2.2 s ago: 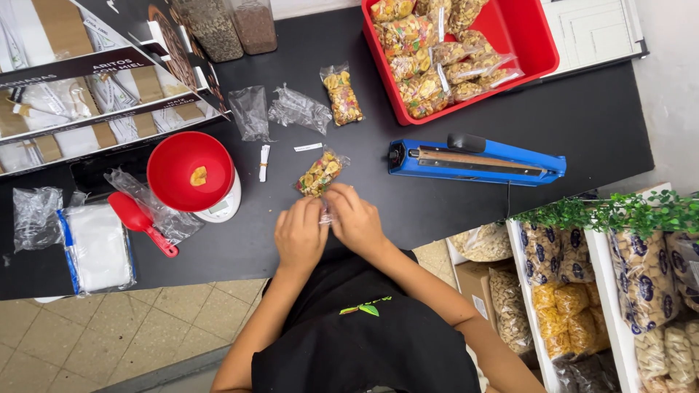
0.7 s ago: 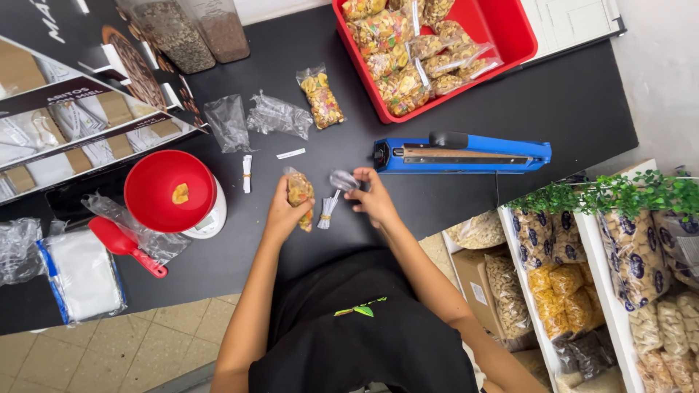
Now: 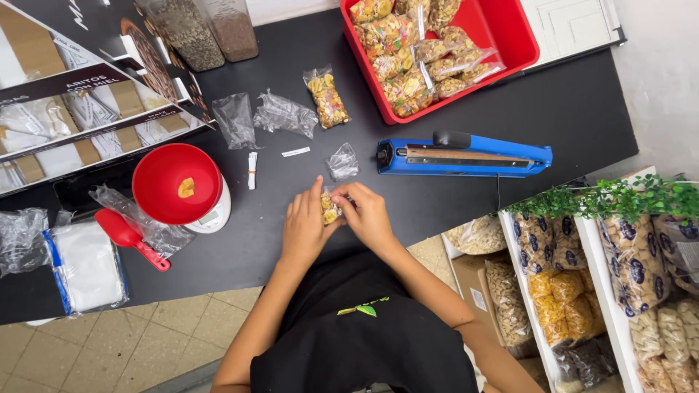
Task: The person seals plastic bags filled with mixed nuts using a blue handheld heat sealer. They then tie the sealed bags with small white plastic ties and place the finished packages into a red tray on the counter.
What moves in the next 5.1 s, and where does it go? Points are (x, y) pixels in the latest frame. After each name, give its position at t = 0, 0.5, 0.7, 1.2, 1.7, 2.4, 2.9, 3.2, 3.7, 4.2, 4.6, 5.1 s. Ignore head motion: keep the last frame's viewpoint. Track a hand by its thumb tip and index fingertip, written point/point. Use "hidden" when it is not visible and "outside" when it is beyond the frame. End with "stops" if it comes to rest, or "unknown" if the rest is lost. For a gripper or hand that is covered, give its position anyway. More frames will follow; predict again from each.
clear bag filled with colorful mixed nuts: (328, 207) (327, 256) (325, 267) (326, 270) (331, 310) (329, 309) (313, 268) (310, 263) (322, 262) (318, 261) (319, 268) (319, 274)
left hand: (343, 224)/(320, 177) (348, 268)/(340, 243) (346, 269)/(343, 250) (347, 272)/(344, 254) (353, 312)/(354, 304) (351, 310)/(344, 303) (327, 258)/(328, 260) (325, 251)/(324, 253) (318, 246)/(325, 251) (317, 240)/(321, 247) (317, 242)/(322, 256) (316, 245)/(324, 262)
right hand: (334, 198)/(333, 196) (338, 253)/(336, 254) (337, 262)/(337, 266) (338, 263)/(338, 273) (349, 301)/(350, 302) (344, 306)/(350, 299) (328, 263)/(325, 261) (321, 254)/(317, 261) (333, 241)/(332, 250) (317, 251)/(320, 248) (318, 246)/(323, 255) (339, 236)/(338, 252)

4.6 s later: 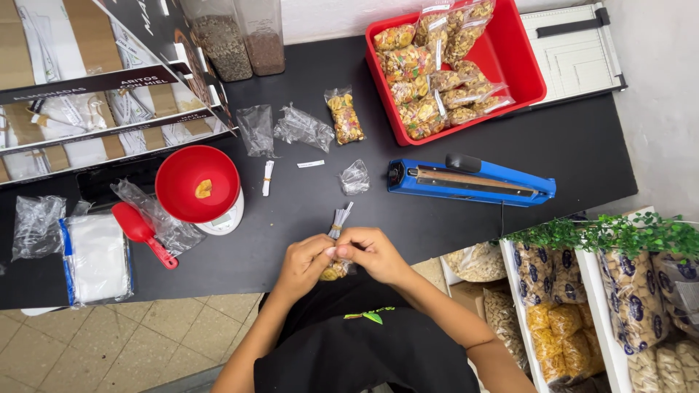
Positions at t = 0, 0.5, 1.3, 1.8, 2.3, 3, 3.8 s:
clear bag filled with colorful mixed nuts: (334, 267) (334, 274) (302, 260) (286, 251) (298, 233) (341, 224) (391, 215)
small scrap of clear plastic: hidden (346, 253) (394, 258) (317, 155) hidden hidden hidden
left hand: (333, 244)/(335, 259) (333, 246)/(337, 264) (275, 232)/(289, 251) (279, 234)/(279, 240) (290, 219)/(289, 224) (336, 235)/(337, 231) (353, 190)/(370, 175)
right hand: (333, 247)/(337, 257) (354, 240)/(350, 257) (398, 227)/(401, 233) (318, 167)/(317, 161) (313, 255)/(293, 207) (330, 243)/(332, 211) (383, 224)/(394, 199)

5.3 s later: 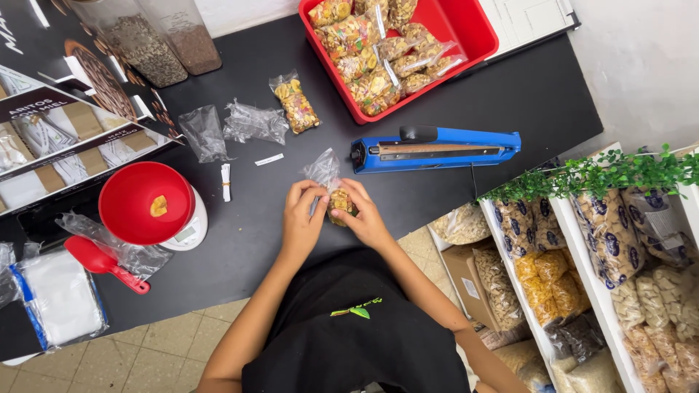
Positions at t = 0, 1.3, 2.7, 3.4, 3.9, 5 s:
clear bag filled with colorful mixed nuts: (341, 204) (332, 245) (353, 211) (347, 179) (330, 158) (336, 156)
small empty clear plastic bag: (322, 171) (326, 210) hidden hidden (320, 197) hidden
left hand: (325, 197)/(324, 196) (325, 223)/(318, 226) (324, 204)/(333, 190) (341, 195)/(344, 162) (334, 190)/(327, 146) (329, 180)/(325, 123)
right hand: (331, 211)/(336, 184) (331, 224)/(332, 212) (354, 192)/(339, 191) (354, 167)/(346, 167) (331, 175)/(335, 145) (324, 176)/(342, 150)

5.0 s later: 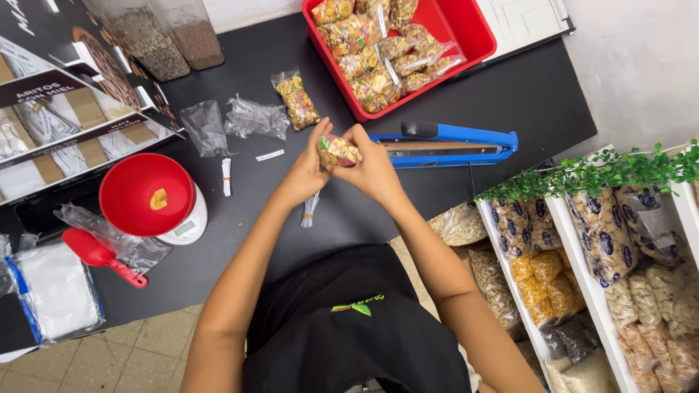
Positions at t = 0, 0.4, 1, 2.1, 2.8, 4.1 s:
clear bag filled with colorful mixed nuts: (337, 151) (336, 145) (327, 139) (313, 151) (308, 168) (337, 166)
small empty clear plastic bag: hidden hidden (324, 182) (317, 179) (314, 192) (319, 187)
left hand: (330, 175)/(326, 118) (346, 173)/(334, 134) (343, 171)/(338, 117) (327, 173)/(310, 133) (300, 162)/(297, 145) (315, 177)/(315, 181)
right hand: (326, 169)/(343, 144) (331, 169)/(345, 143) (323, 172)/(325, 144) (325, 164)/(321, 165) (325, 179)/(324, 164) (321, 179)/(333, 152)

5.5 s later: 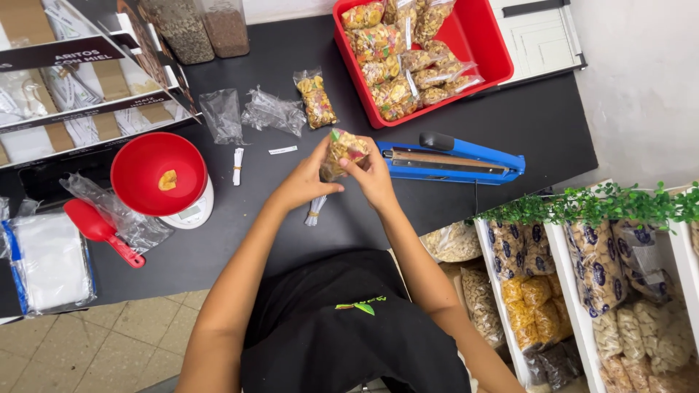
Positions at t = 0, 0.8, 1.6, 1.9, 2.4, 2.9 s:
clear bag filled with colorful mixed nuts: (343, 154) (343, 160) (339, 160) (338, 167) stops
left hand: (345, 192)/(338, 133) (324, 167)/(321, 167) (320, 169)/(321, 175) (318, 168)/(320, 173) (324, 171)/(326, 171) (317, 165)/(324, 173)
right hand: (339, 159)/(348, 139) (337, 172)/(344, 154) (335, 174)/(345, 158) (335, 178)/(343, 161) (336, 179)/(345, 161) (337, 183)/(347, 166)

